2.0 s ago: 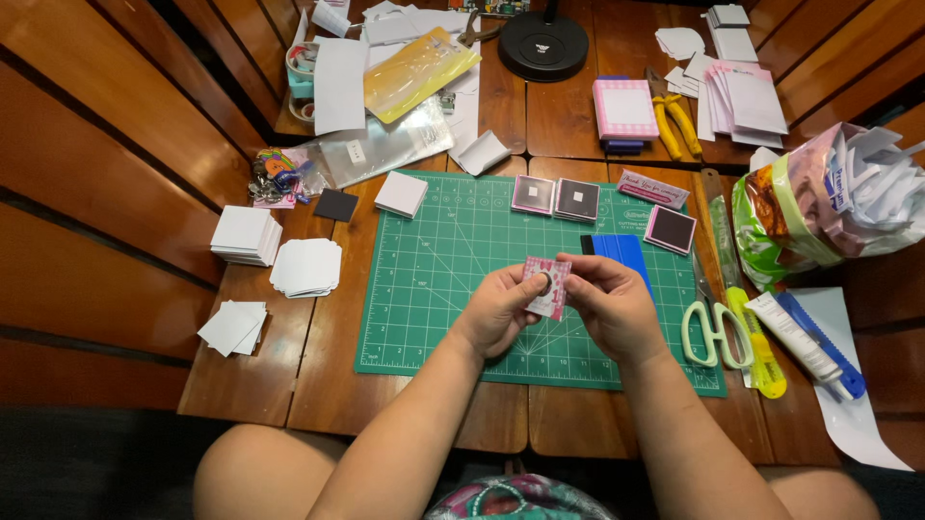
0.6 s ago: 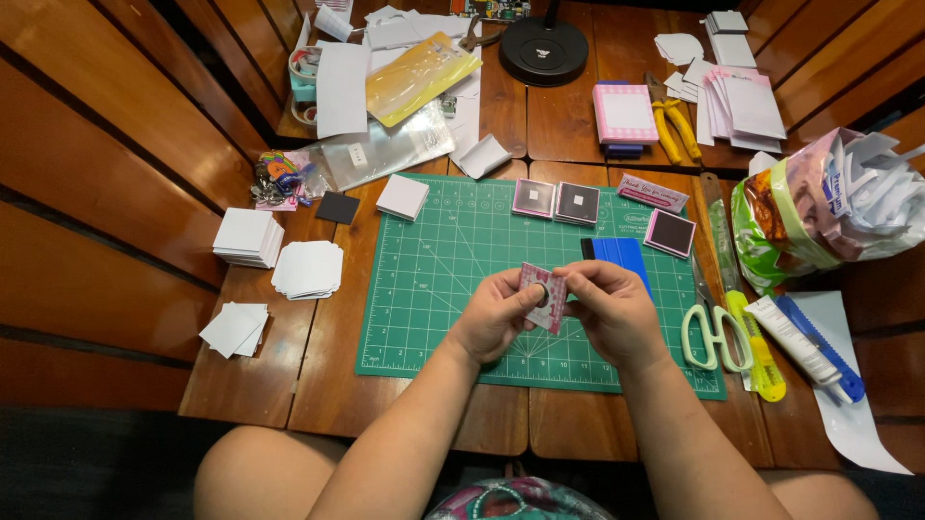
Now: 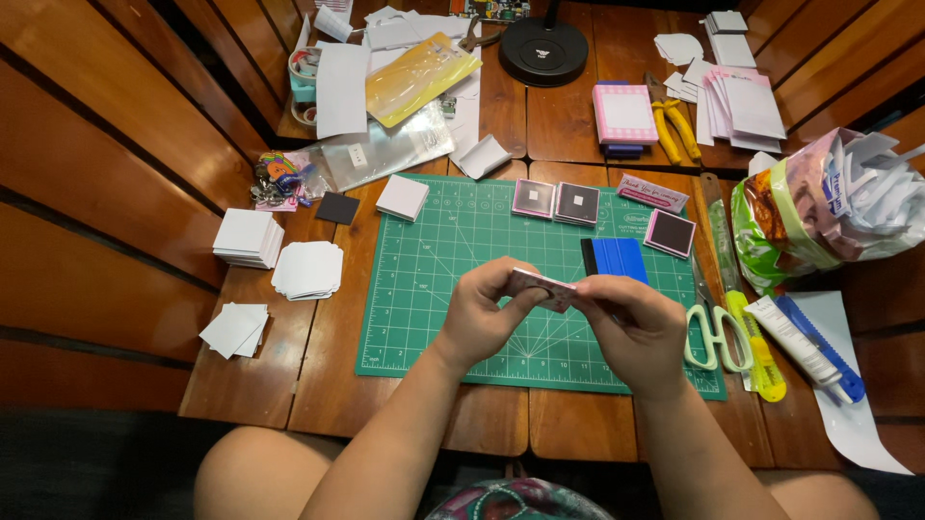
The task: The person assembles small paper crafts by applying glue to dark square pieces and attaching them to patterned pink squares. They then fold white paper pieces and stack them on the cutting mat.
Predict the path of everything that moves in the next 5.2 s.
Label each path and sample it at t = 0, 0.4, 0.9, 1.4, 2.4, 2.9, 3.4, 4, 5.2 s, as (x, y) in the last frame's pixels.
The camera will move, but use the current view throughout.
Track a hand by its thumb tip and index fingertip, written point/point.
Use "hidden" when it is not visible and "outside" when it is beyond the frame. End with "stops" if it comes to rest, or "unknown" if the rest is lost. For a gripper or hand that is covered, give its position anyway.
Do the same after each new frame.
pink patterned square card: (542, 287) (541, 286) (545, 282) (537, 286) (540, 284) (537, 284) (532, 284) (521, 261) (499, 284)
left hand: (554, 294)/(552, 284) (556, 291)/(553, 283) (554, 284)/(551, 274) (557, 289)/(555, 283) (551, 289)/(543, 284) (554, 287)/(550, 284) (550, 289)/(555, 284) (523, 265)/(515, 265) (259, 314)/(243, 306)
right hand: (569, 301)/(580, 287) (572, 287)/(571, 285) (574, 283)/(580, 280) (560, 280)/(548, 279) (555, 301)/(569, 248) (552, 297)/(558, 279) (555, 293)/(535, 271) (549, 295)/(570, 244) (531, 319)/(535, 292)

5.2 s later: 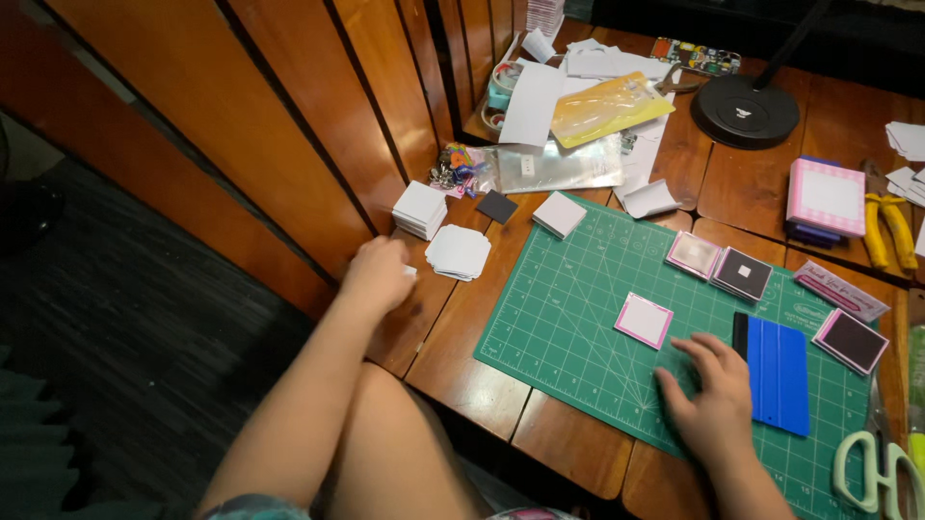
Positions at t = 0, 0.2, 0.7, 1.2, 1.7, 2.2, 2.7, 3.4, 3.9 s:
dark square magnet sheet: hidden hidden hidden hidden (669, 361) (665, 360) (661, 357) (661, 362) (691, 358)
left hand: (418, 275)/(406, 264) (404, 299)/(398, 276) (401, 289)/(400, 275) (545, 263)/(536, 255) (682, 353)/(685, 340) (679, 336)/(674, 330) (671, 330)/(669, 326) (660, 336)/(662, 342) (656, 342)/(658, 350)
right hand: (663, 371)/(677, 346) (642, 364)/(657, 322) (656, 365)/(669, 319) (688, 366)/(707, 326) (662, 388)/(692, 336) (647, 376)/(680, 329) (643, 378)/(673, 330) (645, 388)/(674, 332) (669, 394)/(711, 346)

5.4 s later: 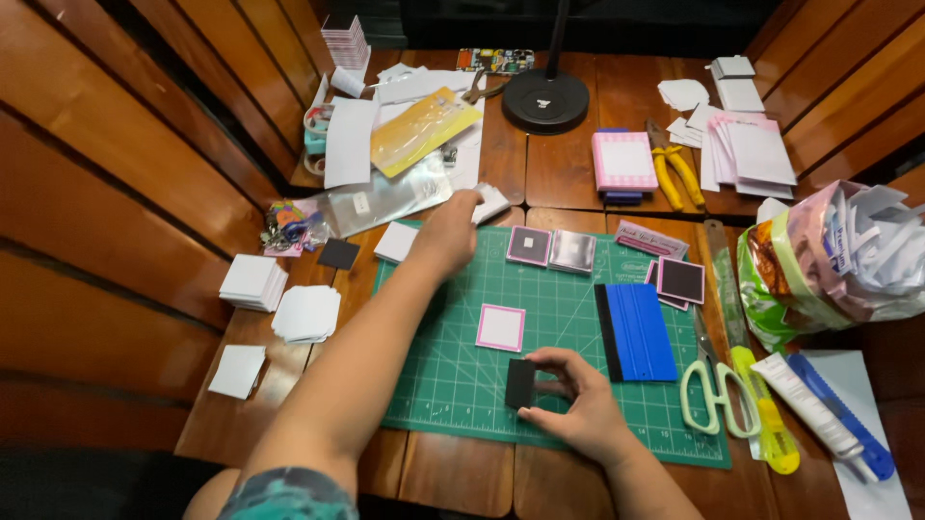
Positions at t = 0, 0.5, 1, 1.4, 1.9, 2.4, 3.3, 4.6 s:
pink patterned square card: (500, 328) (500, 328) (500, 328) (504, 327) (505, 327) (500, 309) (492, 303) (492, 303)
B-7000 glue tube: (807, 406) (807, 406) (807, 406) (798, 389) (800, 399) (872, 387) (751, 399) (625, 369)
glue cap with pin: hidden hidden hidden hidden hidden hidden (707, 405) (547, 361)
left hand: (459, 229)/(480, 209) (462, 335)/(462, 311) (471, 334)/(467, 317) (523, 422)/(522, 357) (519, 403)/(510, 341) (488, 334)/(499, 299) (537, 396)/(533, 352) (545, 348)/(542, 373)
right hand: (521, 410)/(532, 359) (540, 416)/(539, 342) (774, 375)/(794, 339) (793, 417)/(811, 380) (794, 426)/(805, 394) (848, 402)/(875, 379) (764, 401)/(734, 368) (599, 348)/(599, 349)

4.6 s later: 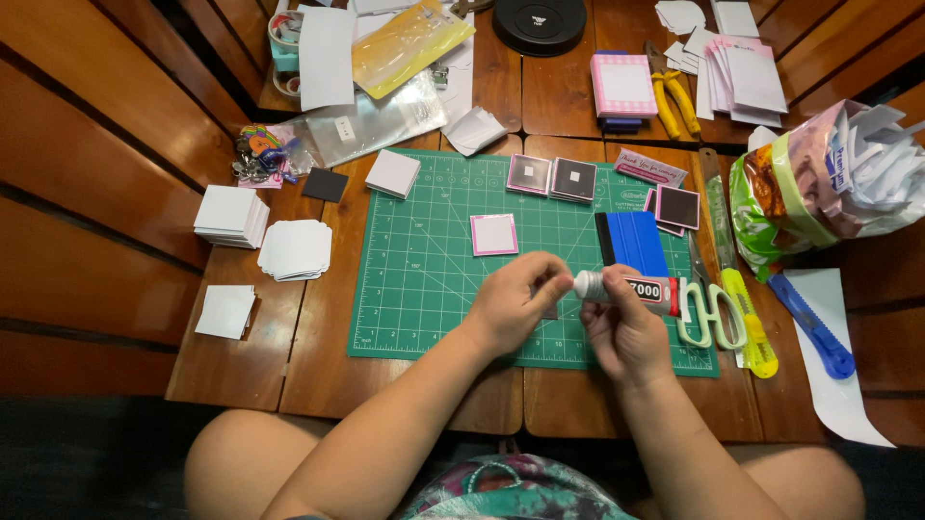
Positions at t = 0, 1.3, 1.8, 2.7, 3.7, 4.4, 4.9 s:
B-7000 glue tube: (636, 290) (581, 262) (578, 261) (582, 261) (595, 264) (606, 265) (614, 267)
glue cap with pin: (567, 283) (468, 241) (470, 243) stops
left hand: (568, 269)/(559, 296) (468, 237)/(472, 251) (469, 240)/(472, 253) (472, 243)/(472, 256) stops
right hand: (611, 272)/(609, 273) (534, 259)/(552, 253) (534, 260)/(550, 254) (536, 258)/(554, 254) (551, 258)/(566, 257) (560, 257)/(575, 256) (567, 257)/(582, 254)

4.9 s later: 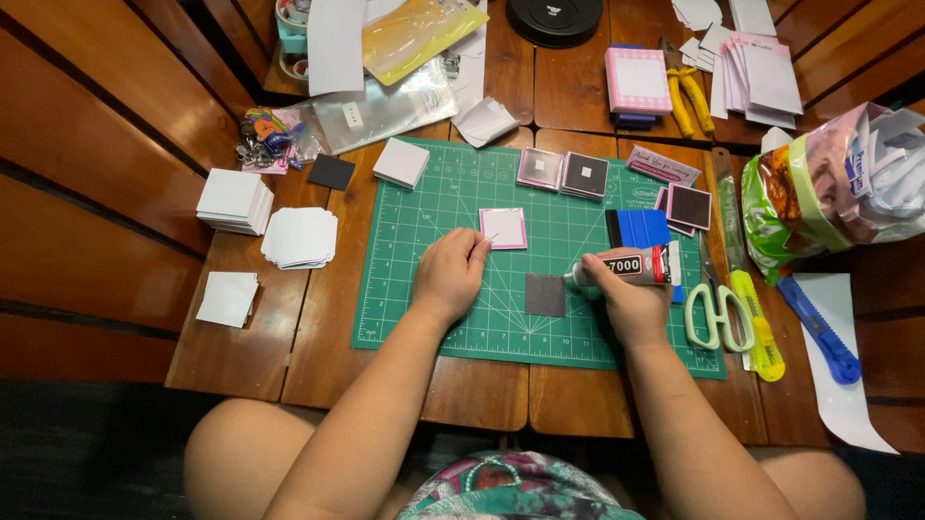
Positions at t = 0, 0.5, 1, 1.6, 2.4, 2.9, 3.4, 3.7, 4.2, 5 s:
B-7000 glue tube: (629, 267) (630, 269) (630, 275) (632, 283) (633, 296) (634, 301) (628, 275) (597, 270) (591, 270) (590, 276)
right hand: (580, 255)/(596, 253) (584, 258)/(598, 257) (582, 265)/(597, 262) (583, 274)/(597, 273) (586, 288)/(600, 286) (582, 288)/(595, 288) (574, 266)/(590, 261) (552, 261)/(571, 257) (546, 259)/(566, 256) (541, 269)/(560, 265)

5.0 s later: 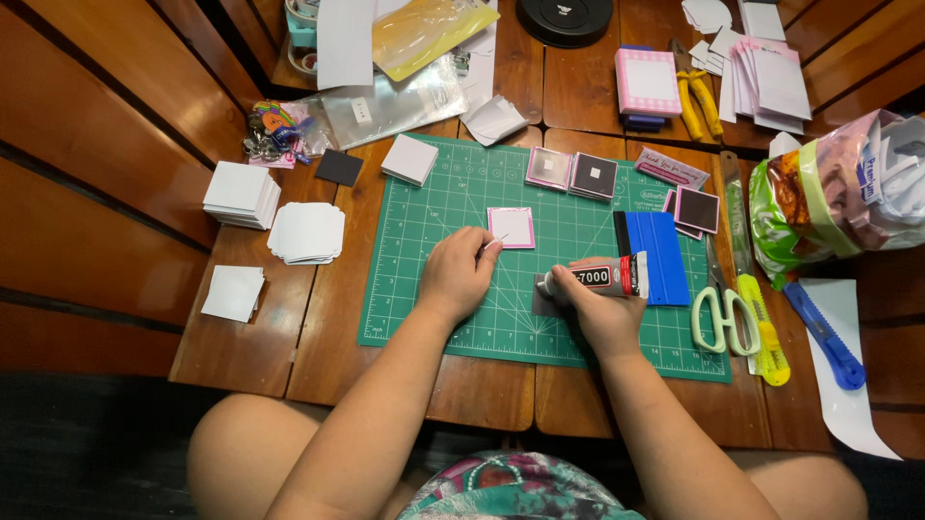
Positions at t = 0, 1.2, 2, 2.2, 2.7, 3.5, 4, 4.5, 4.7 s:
B-7000 glue tube: (598, 277) (598, 291) (600, 298) (602, 298) (611, 301) (626, 304) (635, 305) (642, 307) (643, 308)
right hand: (549, 269)/(568, 265) (547, 281)/(568, 278) (548, 290)/(567, 290) (551, 290)/(570, 289) (560, 291)/(579, 292) (574, 294)/(593, 295) (587, 294)/(603, 298) (592, 299)/(611, 300) (592, 297)/(613, 298)

